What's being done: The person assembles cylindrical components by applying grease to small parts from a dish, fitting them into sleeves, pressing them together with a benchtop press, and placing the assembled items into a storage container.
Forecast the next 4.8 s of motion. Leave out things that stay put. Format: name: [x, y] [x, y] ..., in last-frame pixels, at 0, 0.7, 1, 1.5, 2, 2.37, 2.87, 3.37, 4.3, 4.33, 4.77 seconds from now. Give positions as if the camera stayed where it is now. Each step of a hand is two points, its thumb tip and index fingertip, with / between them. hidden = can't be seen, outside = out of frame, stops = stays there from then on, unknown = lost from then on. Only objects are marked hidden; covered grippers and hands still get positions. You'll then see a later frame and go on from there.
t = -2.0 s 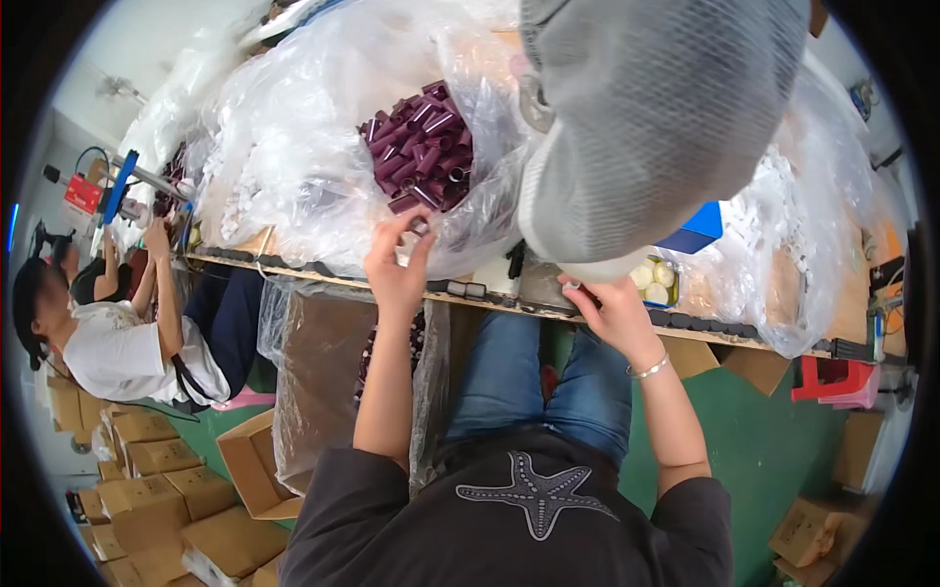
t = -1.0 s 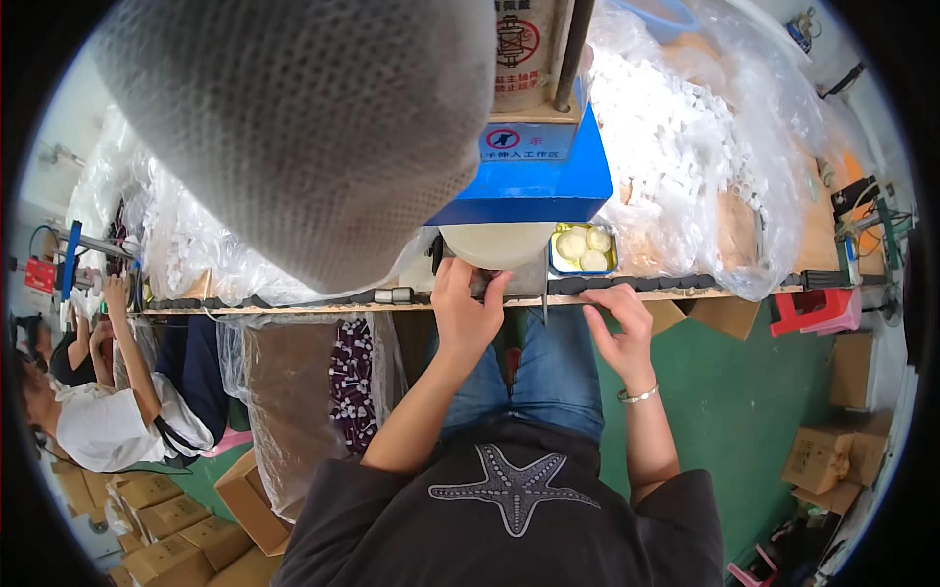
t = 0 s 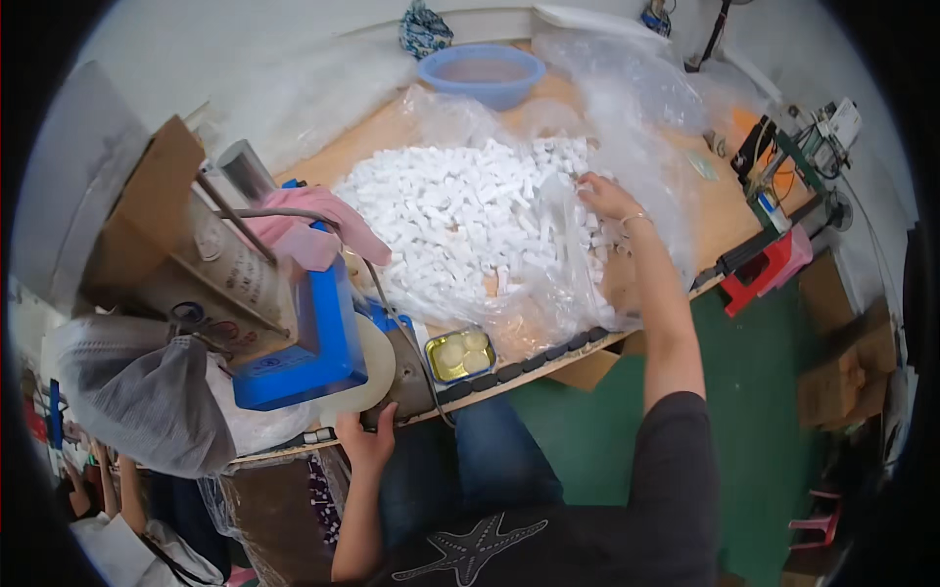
purple cylindrical sleeve: [372, 417] [371, 411] [375, 407] [378, 407] [381, 403] [385, 400] [383, 406] [390, 400] [365, 410] [366, 423] hidden
small white plastic insert: hidden hidden [558, 242] [442, 342] [446, 346] [421, 366] [383, 396] [387, 392] [368, 400] [369, 411] hidden
left hand: [391, 405]/[373, 393] [383, 400]/[369, 387] [393, 399]/[379, 388] [397, 399]/[382, 386] [397, 398]/[381, 383] [399, 398]/[382, 384] [394, 397]/[381, 384] [400, 399]/[382, 386] [378, 416]/[365, 399] [370, 431]/[358, 414] [270, 440]/[264, 429]
right hand: [578, 195]/[578, 184] [589, 242]/[588, 233] [561, 246]/[557, 239] [455, 347]/[452, 343] [460, 352]/[459, 345] [409, 383]/[409, 377] [384, 401]/[381, 385] [397, 406]/[389, 373] [511, 283]/[502, 279] [518, 284]/[510, 281] [478, 317]/[478, 307]

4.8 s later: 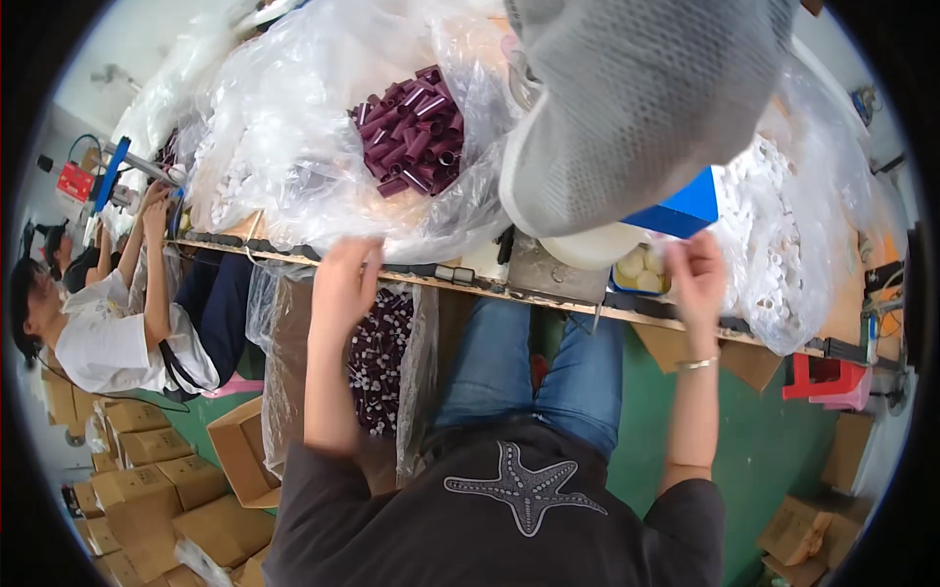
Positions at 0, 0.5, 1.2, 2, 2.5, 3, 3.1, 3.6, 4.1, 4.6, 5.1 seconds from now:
purple cylindrical sleeve: hidden hidden [515, 275] [533, 279] [541, 277] [540, 279] [538, 277] [546, 273] [543, 275] [552, 275] [551, 273]
small white plastic insert: hidden hidden hidden hidden hidden hidden [687, 258] [660, 245] [559, 267] stops
left hand: [379, 263]/[379, 248] [402, 211]/[403, 190] [513, 277]/[517, 251] [553, 278]/[546, 261] [561, 282]/[555, 262] [554, 281]/[555, 264] [552, 282]/[553, 264] [557, 280]/[555, 259] [554, 279]/[557, 256] [557, 286]/[553, 253] [546, 287]/[540, 252]
right hand: [670, 245]/[674, 236] [570, 280]/[576, 269] [556, 285]/[562, 272] [780, 287]/[785, 279] [759, 279]/[765, 283] [748, 276]/[751, 271] [690, 275]/[691, 268] [664, 253]/[662, 251] [564, 269]/[572, 244] [579, 294]/[596, 260] [709, 236]/[709, 232]

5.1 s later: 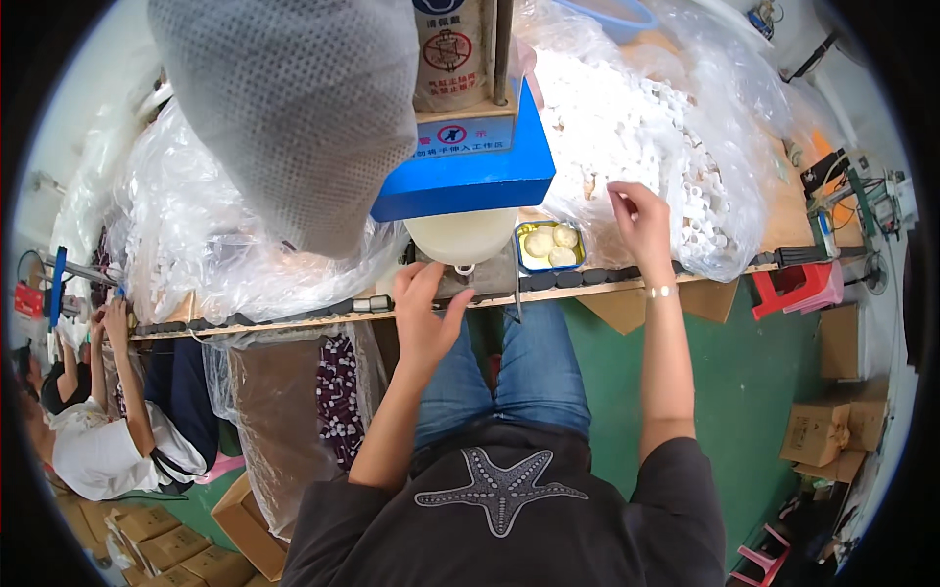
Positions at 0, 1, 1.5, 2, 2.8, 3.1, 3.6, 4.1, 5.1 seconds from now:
purple cylindrical sleeve: hidden hidden [369, 276] [417, 280] [447, 285] [457, 278] [461, 279] stops
small white plastic insert: hidden hidden hidden hidden hidden hidden [656, 197] [559, 232] [470, 272]
left hand: [462, 290]/[446, 260] [320, 229]/[321, 210] [378, 280]/[366, 257] [423, 286]/[416, 261] [469, 284]/[464, 261] stops
right hand: [617, 194]/[616, 189] [561, 208]/[563, 198] [462, 283]/[474, 276] [462, 285]/[466, 271] [703, 208]/[705, 200] [690, 218]/[688, 204] [660, 202]/[662, 188] [566, 238]/[562, 226] [499, 255]/[508, 211]

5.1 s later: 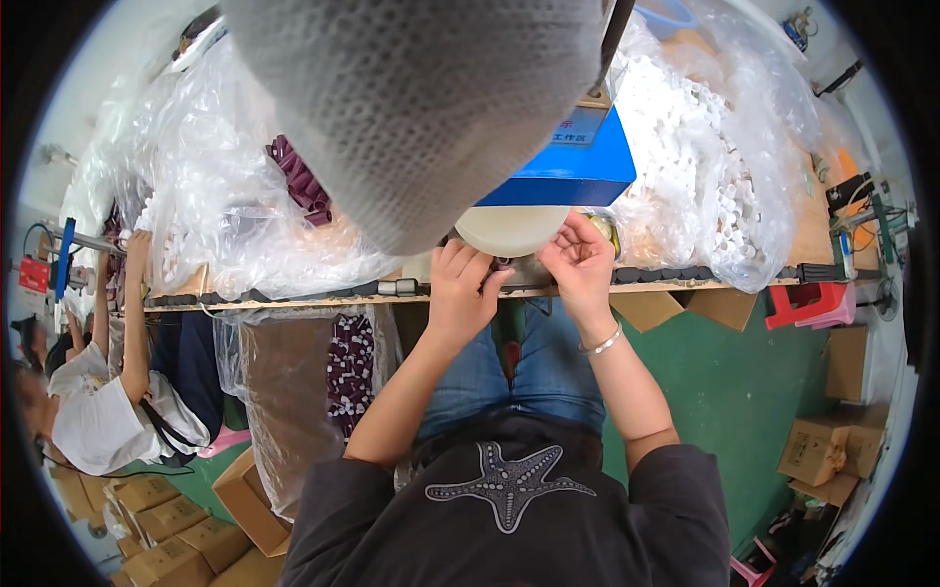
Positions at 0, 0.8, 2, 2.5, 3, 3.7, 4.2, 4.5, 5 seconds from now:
purple cylindrical sleeve: [498, 264] [499, 265] [496, 264] [354, 353] hidden hidden hidden hidden hidden
purple cylindrical sleeve: hidden hidden hidden hidden hidden [431, 278] [442, 265] [467, 257] [481, 259]
small white plastic insert: [504, 260] [502, 258] [500, 256] [365, 345] hidden hidden hidden hidden hidden
small white plastic part: hidden hidden hidden [635, 191] [507, 260] [496, 264] [501, 260] [503, 259] hidden
left hand: [506, 270]/[500, 248] [505, 279]/[495, 247] [503, 271]/[486, 242] [368, 358]/[360, 346] [355, 184]/[356, 155] [433, 285]/[419, 250] [453, 276]/[435, 244] [475, 271]/[459, 238] [487, 270]/[474, 240]
right hand: [537, 246]/[549, 200] [526, 287]/[548, 227] [621, 181]/[630, 181] [620, 194]/[624, 184] [505, 268]/[517, 263] [488, 271]/[498, 261] [487, 264]/[499, 255] [490, 265]/[504, 257] [498, 278]/[511, 257]

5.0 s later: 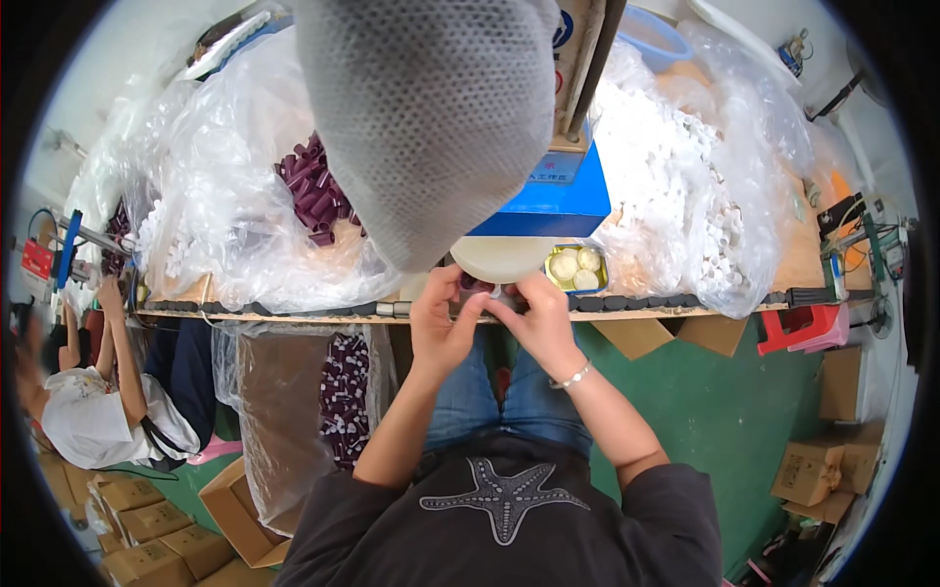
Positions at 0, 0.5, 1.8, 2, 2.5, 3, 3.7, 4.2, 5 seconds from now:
purple cylindrical sleeve: [476, 285] [487, 292] [486, 291] [484, 294] [485, 295] [486, 289] [482, 293] [457, 300] [416, 310]
small white plastic insert: hidden hidden hidden hidden [603, 253] [525, 282] [492, 283] [463, 287] [422, 292]
left hand: [481, 295]/[470, 266] [493, 297]/[492, 277] [501, 297]/[496, 277] [501, 297]/[493, 282] [502, 297]/[491, 283] [497, 296]/[490, 282] [494, 296]/[485, 279] [490, 312]/[469, 283] [434, 317]/[422, 300]
right hand: [492, 303]/[505, 284] [533, 348]/[536, 332] [719, 264]/[717, 263] [694, 257]/[696, 252] [610, 258]/[609, 255] [527, 268]/[531, 241] [496, 284]/[501, 264] [571, 292]/[581, 271] [615, 204]/[622, 186]

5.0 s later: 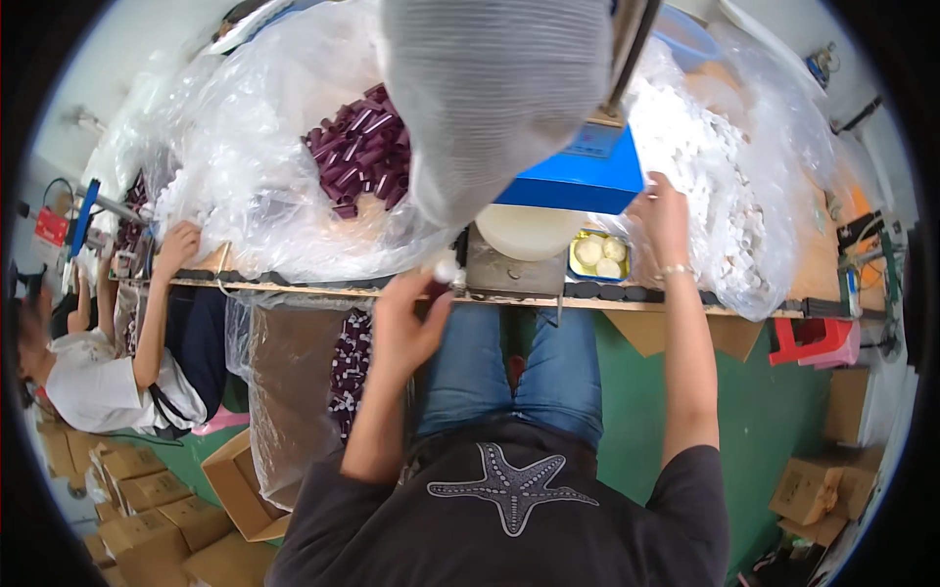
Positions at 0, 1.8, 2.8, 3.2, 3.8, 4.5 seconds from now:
small white plastic insert: hidden hidden hidden [613, 255] [520, 267] [518, 268]
left hand: [454, 294]/[443, 277] [517, 271]/[512, 254] [521, 280]/[517, 254] stops
right hand: [640, 195]/[648, 178] [641, 267]/[651, 244] [739, 252]/[742, 241] [617, 265]/[619, 263] [530, 260]/[540, 235] [575, 301]/[593, 254]

